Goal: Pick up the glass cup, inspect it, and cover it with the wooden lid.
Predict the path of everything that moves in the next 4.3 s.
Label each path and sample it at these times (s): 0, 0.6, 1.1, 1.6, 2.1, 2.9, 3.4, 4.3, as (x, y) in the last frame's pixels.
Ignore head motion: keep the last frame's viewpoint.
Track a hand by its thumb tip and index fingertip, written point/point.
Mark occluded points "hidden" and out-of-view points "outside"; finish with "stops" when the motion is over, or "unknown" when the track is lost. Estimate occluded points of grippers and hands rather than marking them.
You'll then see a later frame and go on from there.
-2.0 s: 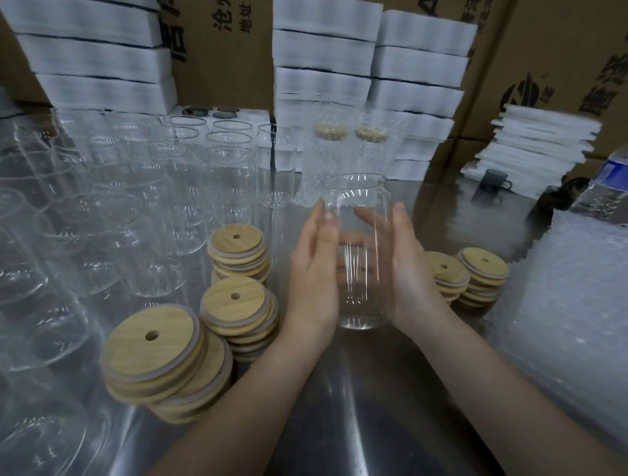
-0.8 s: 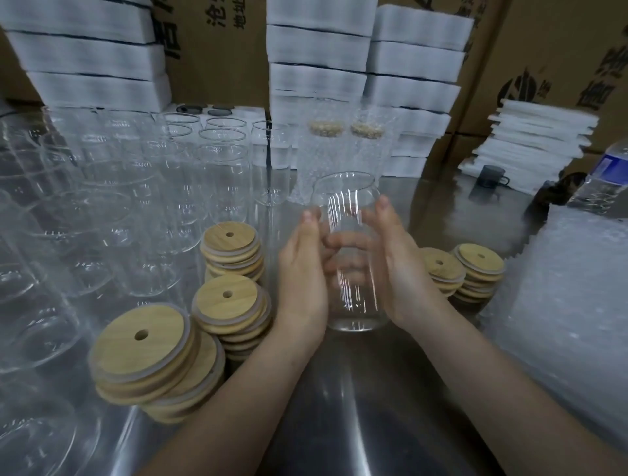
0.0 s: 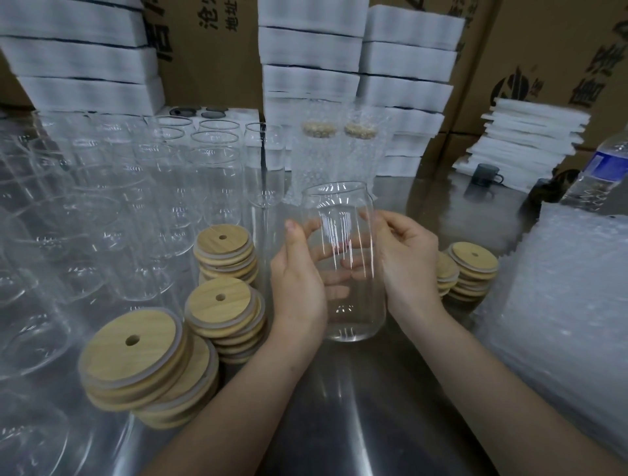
clear glass cup: (343, 261) (353, 255) (357, 255) (353, 237) (355, 236) (313, 246) (320, 251) (318, 253)
left hand: (289, 216)/(328, 218) (394, 255)/(340, 202) (397, 276)/(359, 200) (389, 260)/(319, 185) (389, 255)/(321, 183) (278, 201)/(330, 222) (273, 209)/(327, 228) (274, 217)/(335, 221)
right hand: (371, 214)/(356, 215) (370, 205)/(357, 188) (373, 206)/(374, 207) (379, 208)/(362, 163) (360, 203)/(366, 156) (306, 312)/(309, 213) (335, 247)/(317, 213) (319, 252)/(326, 217)

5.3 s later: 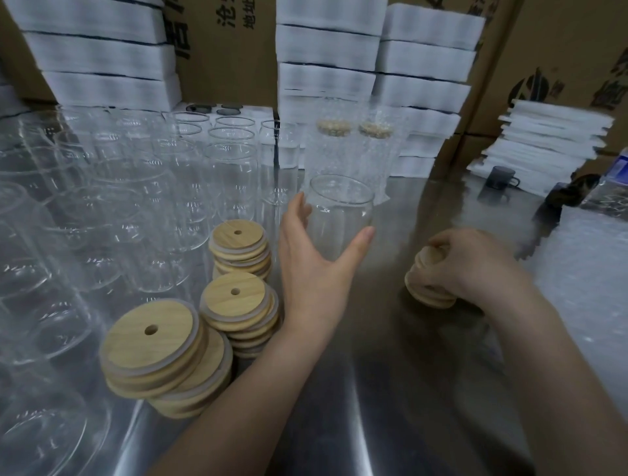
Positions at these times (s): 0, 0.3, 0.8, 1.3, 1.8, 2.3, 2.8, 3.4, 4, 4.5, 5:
clear glass cup: (336, 231) (327, 231) (321, 233) (321, 233) (321, 233) (321, 233) (321, 233) (321, 233) (321, 233) (323, 234) (352, 227)
round wooden lid: (434, 260) (413, 227) (414, 238) (409, 220) (406, 219) (394, 210) (397, 223) (389, 219) (411, 214) (405, 211) (427, 197)
left hand: (372, 231)/(303, 191) (360, 226)/(285, 183) (395, 260)/(401, 196) (406, 264)/(380, 205) (392, 256)/(389, 225) (366, 232)/(375, 217) (367, 227)/(384, 223) (347, 220)/(364, 202) (352, 228)/(324, 180) (361, 244)/(275, 200) (377, 262)/(316, 196)
right hand: (409, 271)/(426, 248) (416, 199)/(405, 219) (383, 207)/(377, 211) (391, 241)/(376, 198) (403, 197)/(374, 204) (389, 214)/(379, 175) (410, 186)/(385, 205) (364, 234)/(375, 205) (438, 179)/(388, 195) (431, 196)/(402, 185) (443, 181)/(425, 155)

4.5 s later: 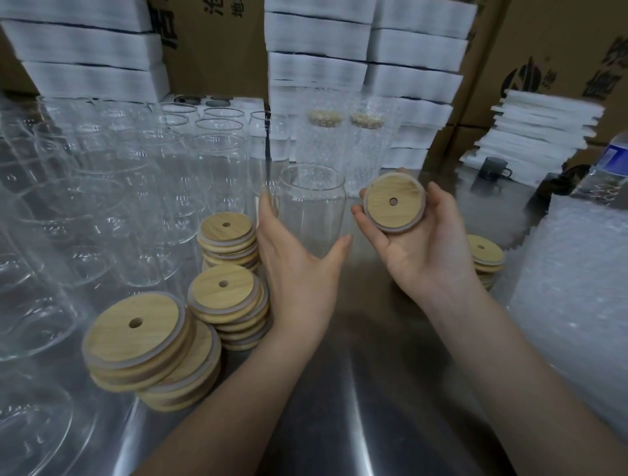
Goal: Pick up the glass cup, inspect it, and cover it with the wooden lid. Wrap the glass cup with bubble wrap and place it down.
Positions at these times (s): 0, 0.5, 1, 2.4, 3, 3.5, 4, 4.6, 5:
clear glass cup: (310, 224) (340, 217) (357, 223) (355, 217) (313, 218) (310, 222) stops
round wooden lid: (394, 201) (415, 186) (392, 185) (378, 183) (318, 169) stops
bubble wrap bag: (573, 287) (573, 287) (573, 287) (573, 287) (558, 267) (552, 260) (460, 193) (399, 242) (385, 257)
left hand: (350, 235)/(264, 191) (367, 252)/(305, 187) (382, 257)/(335, 180) (381, 251)/(319, 181) (350, 231)/(281, 197) (352, 231)/(262, 180) (435, 269)/(391, 189) (401, 273)/(397, 232) (367, 257)/(374, 241)
right hand: (420, 185)/(391, 174) (432, 169)/(414, 144) (397, 192)/(402, 145) (400, 181)/(402, 131) unknown

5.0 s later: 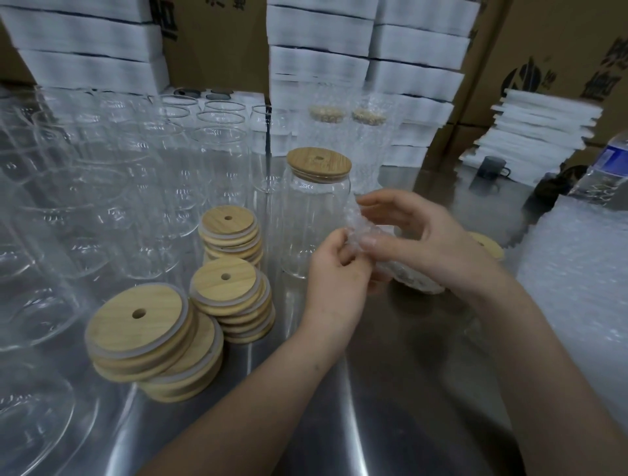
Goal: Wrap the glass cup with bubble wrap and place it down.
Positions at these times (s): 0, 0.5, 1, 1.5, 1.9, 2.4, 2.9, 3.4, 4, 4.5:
clear glass cup: (313, 218) (313, 218) (313, 218) (311, 213) (354, 152) (413, 161) (414, 168) (399, 168) (363, 180) (386, 172)
round wooden lid: (319, 162) (319, 162) (319, 162) (319, 163) (420, 93) (492, 85) (477, 104) (463, 116) (403, 129) (448, 112)
bubble wrap bag: (388, 251) (384, 252) (380, 239) (382, 275) (376, 242) (367, 223) (374, 212) (350, 203) (340, 196) (357, 197)
left hand: (368, 253)/(376, 236) (364, 246)/(379, 245) (357, 257)/(365, 240) (375, 262)/(364, 277) (363, 264)/(354, 219) (327, 218)/(341, 234) (328, 188)/(336, 234) (385, 250)/(346, 166) (370, 220)/(300, 158) (372, 249)/(288, 169)
right hand: (356, 240)/(354, 206) (372, 265)/(347, 203) (422, 199)/(393, 176) (289, 221)/(322, 140) (360, 147)/(420, 88) (427, 137)/(476, 91) (404, 157)/(471, 103) (410, 149)/(468, 116) (354, 180)/(409, 125) (389, 154)/(457, 110)

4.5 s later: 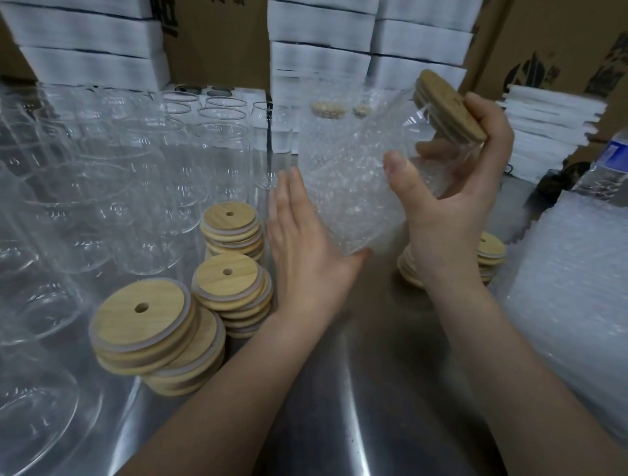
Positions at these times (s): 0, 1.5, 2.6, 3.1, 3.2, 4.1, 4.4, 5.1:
clear glass cup: (388, 167) (349, 210) (346, 230) (348, 231) (346, 231) (340, 227) (359, 231) (375, 220)
round wooden lid: (450, 106) (359, 161) (354, 171) (355, 175) (353, 175) (346, 164) (383, 167) (405, 167)
bubble wrap bag: (358, 191) (353, 206) (348, 207) (349, 209) (347, 209) (341, 217) (359, 223) (376, 213)
left hand: (374, 245)/(289, 165) (381, 240)/(322, 188) (302, 173)/(308, 163) (323, 164)/(310, 137) (322, 162)/(314, 140) (297, 193)/(311, 167) (325, 211)/(347, 175) (357, 281)/(335, 238)
right hand: (390, 148)/(459, 104) (418, 155)/(388, 147) (384, 167)/(386, 164) (390, 168)/(387, 155) (387, 168)/(384, 154) (384, 173)/(379, 183) (369, 158)/(394, 168) (373, 163)/(408, 160)

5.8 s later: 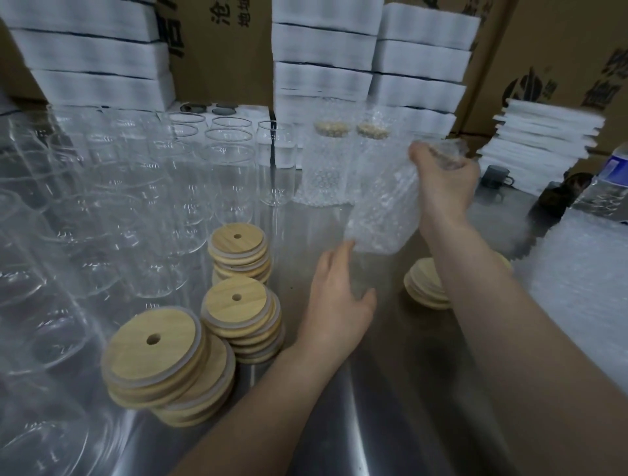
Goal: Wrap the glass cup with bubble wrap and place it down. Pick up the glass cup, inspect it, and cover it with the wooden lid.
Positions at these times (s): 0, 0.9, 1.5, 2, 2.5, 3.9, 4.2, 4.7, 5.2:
clear glass cup: (400, 196) (408, 169) stops
round wooden lid: (441, 154) (429, 136) (420, 135) stops
bubble wrap bag: (400, 192) (407, 162) (403, 162) (409, 160) stops
clear glass cup: (277, 163) (277, 163) (277, 163) (277, 163) (280, 164) (362, 237) (353, 243) (359, 243) (357, 250)
left hand: (371, 288)/(356, 235) (357, 283)/(371, 272) (356, 281)/(370, 273) (353, 281)/(365, 273) (344, 279)/(350, 244) (368, 239)/(341, 227) (358, 233)/(332, 221) (332, 220)/(347, 224) (344, 222)/(324, 197)
right hand: (413, 140)/(442, 152) (406, 130)/(439, 129) (399, 127)/(430, 130) (299, 115)/(288, 96) (291, 150)/(293, 153) (357, 222)/(369, 206) (377, 212)/(364, 210) (391, 211)/(354, 213) (385, 212)/(352, 215)

